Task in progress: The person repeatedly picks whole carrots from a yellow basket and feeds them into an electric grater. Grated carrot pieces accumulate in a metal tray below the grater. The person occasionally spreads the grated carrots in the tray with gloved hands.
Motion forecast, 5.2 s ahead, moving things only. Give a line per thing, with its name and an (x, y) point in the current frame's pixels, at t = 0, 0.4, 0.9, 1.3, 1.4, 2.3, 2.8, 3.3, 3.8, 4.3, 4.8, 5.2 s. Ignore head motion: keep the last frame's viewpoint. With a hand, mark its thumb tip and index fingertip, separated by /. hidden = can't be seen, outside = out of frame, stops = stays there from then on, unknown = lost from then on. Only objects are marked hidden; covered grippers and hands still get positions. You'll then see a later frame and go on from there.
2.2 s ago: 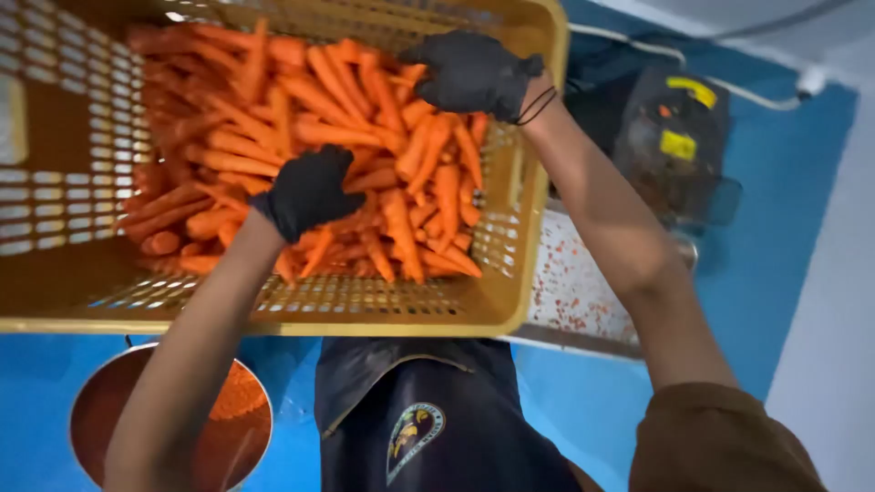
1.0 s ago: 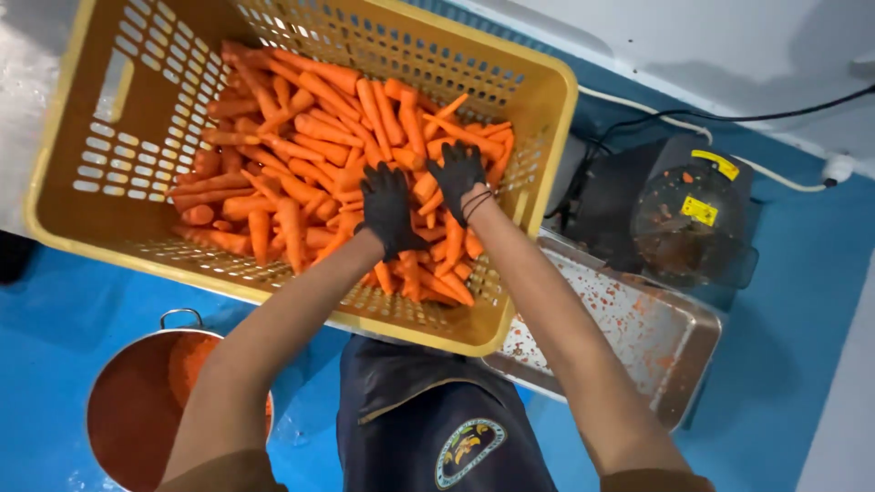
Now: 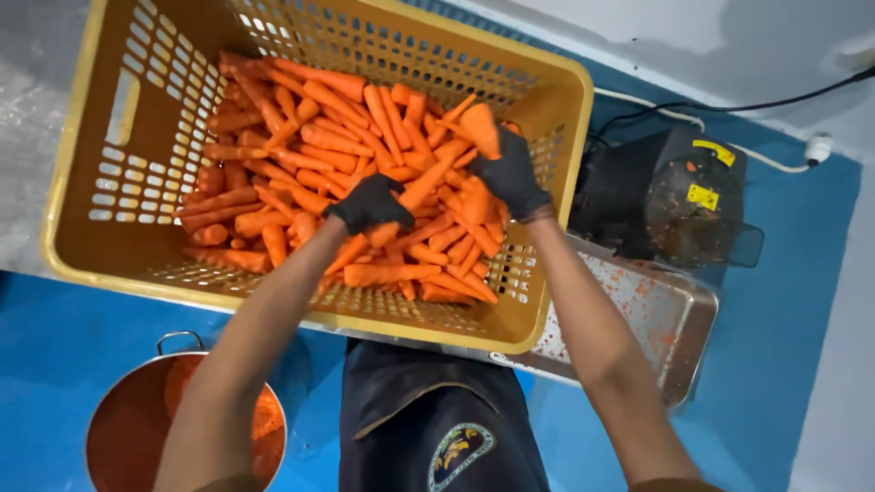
long tapered carrot: (421, 189) (591, 157) (749, 173) (729, 174) (730, 173) (712, 175) (704, 212) (736, 213) (750, 235) (748, 229) (732, 223) (717, 220)
handful of thick carrots: (480, 157) (698, 226) (779, 223) (761, 225) (765, 229) (738, 243) (719, 235) hidden hidden hidden hidden hidden
left hand: (407, 220)/(400, 195) (598, 230)/(609, 210) (752, 219)/(771, 202) (750, 212)/(753, 193) (748, 213)/(751, 196) (745, 186)/(740, 181) (727, 221)/(727, 207) (702, 246)/(714, 230) (702, 260)/(712, 215) (461, 133)/(453, 118) (443, 223)/(441, 181) (426, 254)/(414, 237)
right hand: (472, 161)/(474, 135) (669, 232)/(709, 206) (760, 212)/(769, 209) (758, 217)/(759, 205) (760, 221)/(771, 208) (738, 236)/(747, 224) (703, 239)/(730, 212) (758, 218)/(760, 194) (756, 220)/(745, 205) (751, 212)/(741, 192) (727, 209)/(722, 184) (720, 203)/(713, 182)

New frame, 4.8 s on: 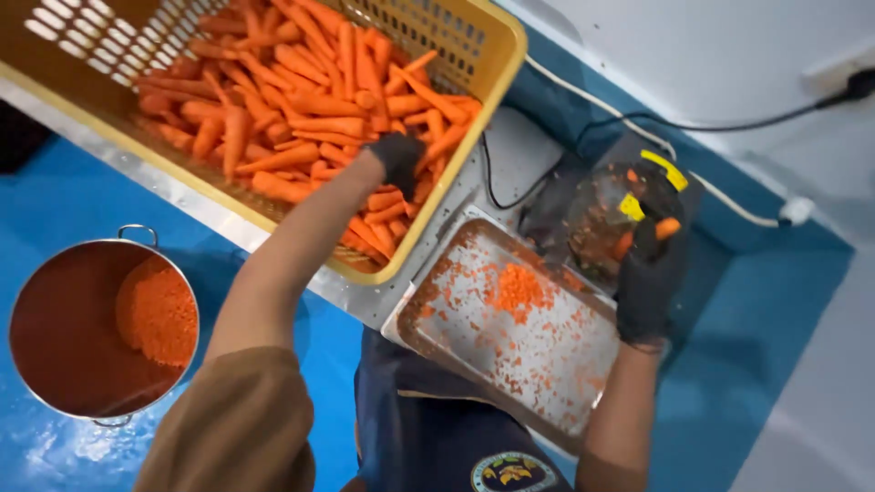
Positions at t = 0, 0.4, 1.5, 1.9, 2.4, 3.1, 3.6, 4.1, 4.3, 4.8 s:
long tapered carrot: (648, 236) (639, 233) (626, 241) hidden hidden hidden hidden hidden hidden hidden
bunch of long carrots: hidden (389, 167) (264, 126) (637, 139) (667, 218) (653, 230) (661, 235) (656, 243) (667, 237) (644, 238)
thick peeled carrot: hidden hidden hidden hidden hidden (729, 274) (712, 283) (700, 266) (699, 278) (667, 284)
left hand: (406, 198)/(416, 158) (383, 224)/(377, 205) (322, 159)/(329, 148) (635, 189)/(675, 118) (646, 262)/(665, 221) (643, 268)/(661, 222) (643, 281)/(666, 240) (643, 298)/(682, 230) (664, 296)/(694, 214) (660, 261)/(666, 248)
right hand: (645, 220)/(646, 193) (642, 214)/(643, 192) (624, 243)/(643, 215) (616, 255)/(627, 226) (657, 259)/(687, 233) (795, 286)/(801, 266) (713, 271)/(724, 263) (687, 260)/(701, 242) (706, 256)/(730, 248) (690, 275)/(686, 267)

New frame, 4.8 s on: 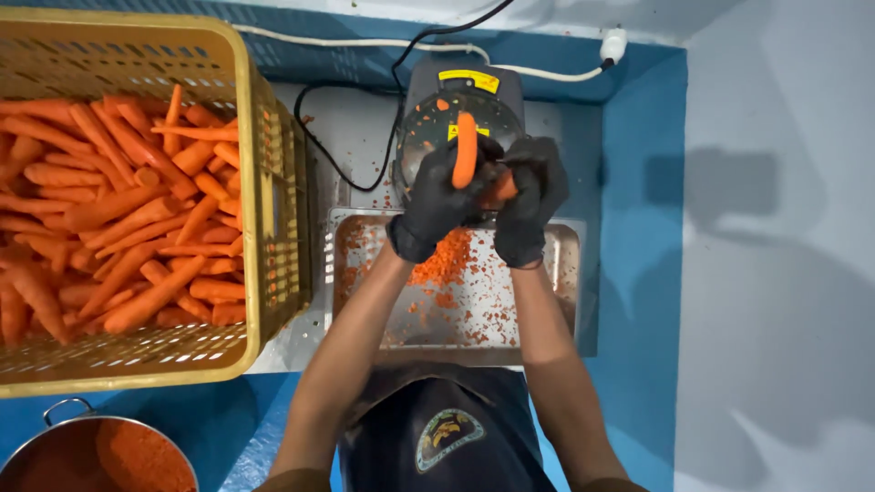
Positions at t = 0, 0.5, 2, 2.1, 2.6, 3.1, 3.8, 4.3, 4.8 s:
bunch of long carrots: (466, 153) (464, 133) hidden hidden hidden hidden hidden hidden hidden
thick peeled carrot: (506, 184) (491, 163) hidden hidden hidden hidden hidden hidden hidden
handful of peeled carrots: hidden hidden hidden hidden hidden hidden (156, 217) (343, 93) (503, 133)
left hand: (492, 166)/(491, 150) (487, 160)/(491, 137) (479, 218)/(479, 153) (450, 201)/(445, 134) (153, 115)/(158, 100) (174, 236)/(148, 187) (142, 241)/(140, 232) (384, 168)/(366, 111) (505, 177)/(506, 127)
right hand: (520, 164)/(512, 159) (484, 176)/(493, 112) (454, 155)/(448, 144) (448, 154)/(446, 132) (427, 148)/(418, 111) (391, 166)/(415, 102) (393, 166)/(417, 96) (491, 149)/(496, 86) (483, 141)/(514, 85)

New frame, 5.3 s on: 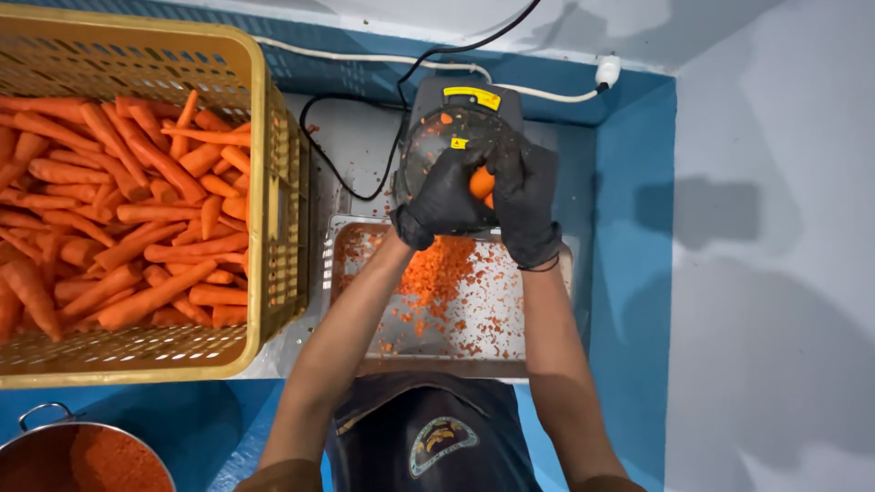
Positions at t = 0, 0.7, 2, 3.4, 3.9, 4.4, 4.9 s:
handful of peeled carrots: hidden hidden hidden (187, 210) (473, 121) (527, 159) (497, 160)
left hand: (510, 209)/(507, 156) (492, 209)/(504, 163) (199, 143)/(194, 137) (178, 230)/(172, 211) (495, 183)/(488, 119) (518, 195)/(527, 161) (530, 193)/(479, 104)
right hand: (499, 148)/(485, 144) (484, 158)/(462, 148) (475, 161)/(468, 155) (466, 164)/(462, 161) (527, 159)/(526, 95) (508, 159)/(519, 121) (530, 125)/(491, 125)

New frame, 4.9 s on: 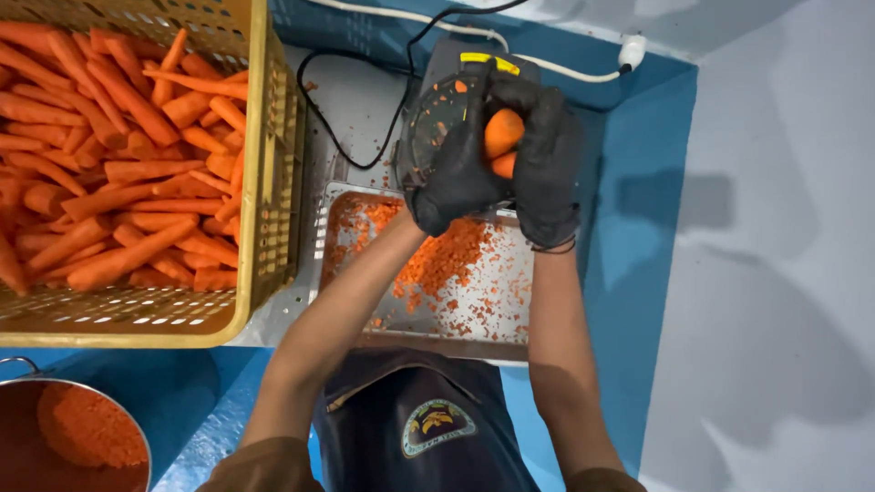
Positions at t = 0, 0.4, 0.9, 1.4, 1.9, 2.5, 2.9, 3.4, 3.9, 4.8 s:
handful of peeled carrots: (503, 141) (494, 155) (489, 160) (484, 165) hidden hidden hidden hidden hidden hidden
handful of peeled carrots: hidden hidden hidden hidden hidden hidden (273, 126) (256, 117) (172, 160) (521, 118)
left hand: (532, 178)/(489, 79) (519, 179)/(492, 79) (510, 171)/(508, 133) (508, 180)/(505, 129) (490, 184)/(498, 147) (224, 123)/(215, 113) (286, 169)/(259, 127) (270, 140)/(242, 111) (175, 180)/(180, 150) (516, 163)/(521, 121)
right hand: (544, 106)/(501, 102) (540, 103)/(519, 69) (475, 122)/(459, 87) (491, 119)/(476, 95) (463, 122)/(456, 97) (441, 138)/(425, 105) (407, 135)/(415, 95) (418, 134)/(436, 102) (429, 142)/(451, 93) (531, 105)/(561, 72)

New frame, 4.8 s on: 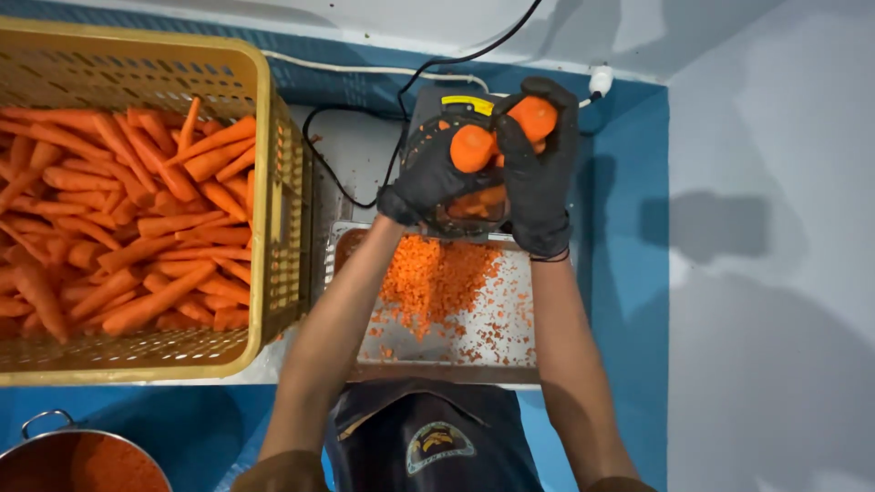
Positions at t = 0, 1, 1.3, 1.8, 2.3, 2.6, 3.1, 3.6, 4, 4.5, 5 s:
handful of peeled carrots: (499, 139) (484, 181) (473, 181) (471, 190) (491, 181) (499, 170) (501, 168) (482, 178) hidden hidden hidden
left hand: (501, 180)/(502, 142) (479, 167)/(494, 141) (474, 163)/(483, 137) (470, 167)/(477, 154) (472, 174)/(480, 161) (469, 173)/(479, 161) (467, 168)/(475, 161) (471, 171)/(477, 155) (450, 183)/(454, 156) (291, 92)/(276, 68) (257, 143)/(251, 116)
right hand: (504, 127)/(527, 95) (496, 153)/(492, 135) (489, 161)/(484, 142) (486, 164)/(479, 150) (489, 173)/(496, 145) (507, 153)/(516, 133) (519, 151)/(518, 145) (468, 173)/(468, 159) (462, 171)/(457, 126) (409, 174)/(427, 117) (407, 180)/(419, 122)

